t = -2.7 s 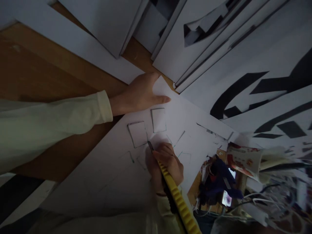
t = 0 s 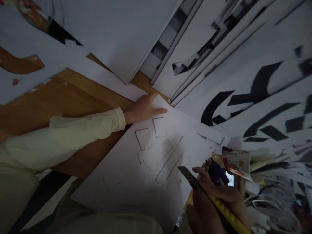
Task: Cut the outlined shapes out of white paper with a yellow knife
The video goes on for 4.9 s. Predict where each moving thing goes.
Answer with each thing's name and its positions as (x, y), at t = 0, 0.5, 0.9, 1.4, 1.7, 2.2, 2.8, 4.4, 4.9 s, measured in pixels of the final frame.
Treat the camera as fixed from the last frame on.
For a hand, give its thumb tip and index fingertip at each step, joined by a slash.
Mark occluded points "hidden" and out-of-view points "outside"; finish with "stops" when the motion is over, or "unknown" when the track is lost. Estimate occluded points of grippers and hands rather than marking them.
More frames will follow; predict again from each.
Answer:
white sheet with outlined shapes: (152, 162) (149, 200) outside (149, 216) (147, 208) (150, 150) (167, 136) (160, 140) (155, 141)
yellow utility knife: (217, 203) outside outside outside outside outside outside outside outside
left hand: (168, 112)/(159, 105) (158, 141)/(155, 146) (141, 200)/(146, 199) (119, 177)/(122, 162) (118, 172)/(119, 160) (117, 128)/(126, 132) (141, 113)/(147, 115) (139, 182)/(137, 148) unknown

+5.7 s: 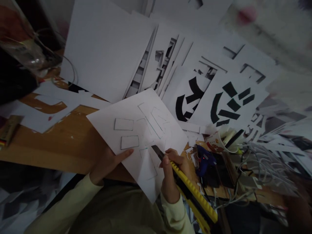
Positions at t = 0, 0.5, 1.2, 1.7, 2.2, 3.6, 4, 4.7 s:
yellow utility knife: (184, 182) (167, 177) (165, 174) (162, 174) (158, 178) (165, 181) (160, 174) (156, 177)
right hand: (164, 158)/(164, 159) (154, 157)/(154, 158) (150, 154)/(148, 155) (147, 151)/(147, 153) (145, 154)/(142, 156) (151, 159)/(148, 164) (145, 154)/(144, 154) (143, 155)/(141, 156)

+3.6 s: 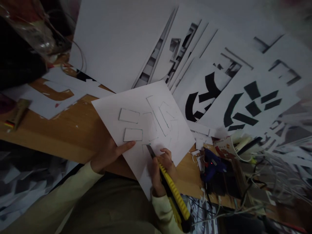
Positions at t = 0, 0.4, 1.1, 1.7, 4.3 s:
white sheet with outlined shapes: (147, 127) (147, 128) (147, 128) (148, 127) (156, 133)
yellow utility knife: (169, 183) (164, 176) (159, 179) (165, 188) hidden
left hand: (136, 140)/(136, 132) (136, 141)/(135, 132) (135, 140)/(136, 133) (136, 141)/(134, 129) (127, 127)/(126, 117)
right hand: (155, 158)/(151, 163) (149, 152)/(148, 152) (147, 153)/(145, 154) (149, 162)/(146, 164) unknown

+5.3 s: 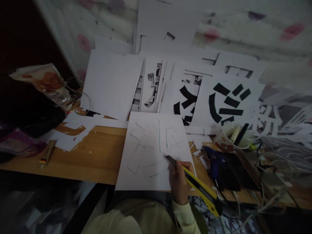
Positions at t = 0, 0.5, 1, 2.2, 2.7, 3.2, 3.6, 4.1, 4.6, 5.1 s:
white sheet with outlined shapes: (154, 147) (154, 147) (154, 147) (156, 147) (156, 146) (158, 145) (157, 144) (148, 145) (151, 144) (157, 148)
yellow utility knife: (194, 183) (194, 183) (195, 184) (198, 187) (196, 190) (201, 195) (199, 195) (198, 193) (195, 191) (189, 187)
right hand: (176, 165)/(173, 161) (174, 165)/(173, 162) (174, 163)/(174, 166) (181, 164)/(180, 169) (184, 171)/(181, 174) (188, 174)/(181, 174) (188, 173)/(180, 174) (184, 168)/(181, 170) (180, 168)/(178, 169) (178, 166)/(179, 165)

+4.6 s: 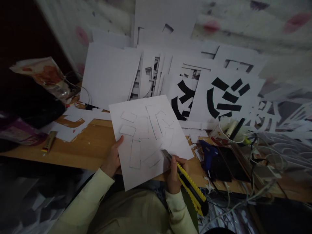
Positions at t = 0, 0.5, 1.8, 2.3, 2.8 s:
white sheet with outlined shapes: (147, 137) (153, 140) stops
left hand: (125, 136)/(132, 137) (134, 137)/(136, 136) (142, 157)/(141, 153) (145, 165)/(142, 155) (146, 163)/(141, 155)

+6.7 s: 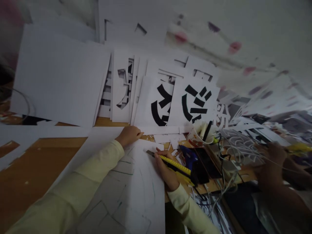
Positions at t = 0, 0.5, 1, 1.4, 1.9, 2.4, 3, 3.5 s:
white sheet with outlined shapes: (119, 181) (117, 182) (116, 187) (115, 188) (118, 188) stops
yellow utility knife: (173, 166) (158, 149) (158, 149) (156, 150) (157, 151) (158, 154) (159, 156) (162, 158)
left hand: (143, 132)/(138, 136) (148, 137)/(138, 140) (148, 138)/(142, 140) stops
right hand: (155, 152)/(155, 154) (142, 144)/(142, 146) (142, 145)/(143, 146) (140, 146)/(140, 147) (139, 146)/(140, 147) (141, 148)/(141, 150) (142, 150)/(143, 151) (146, 154)/(145, 153)

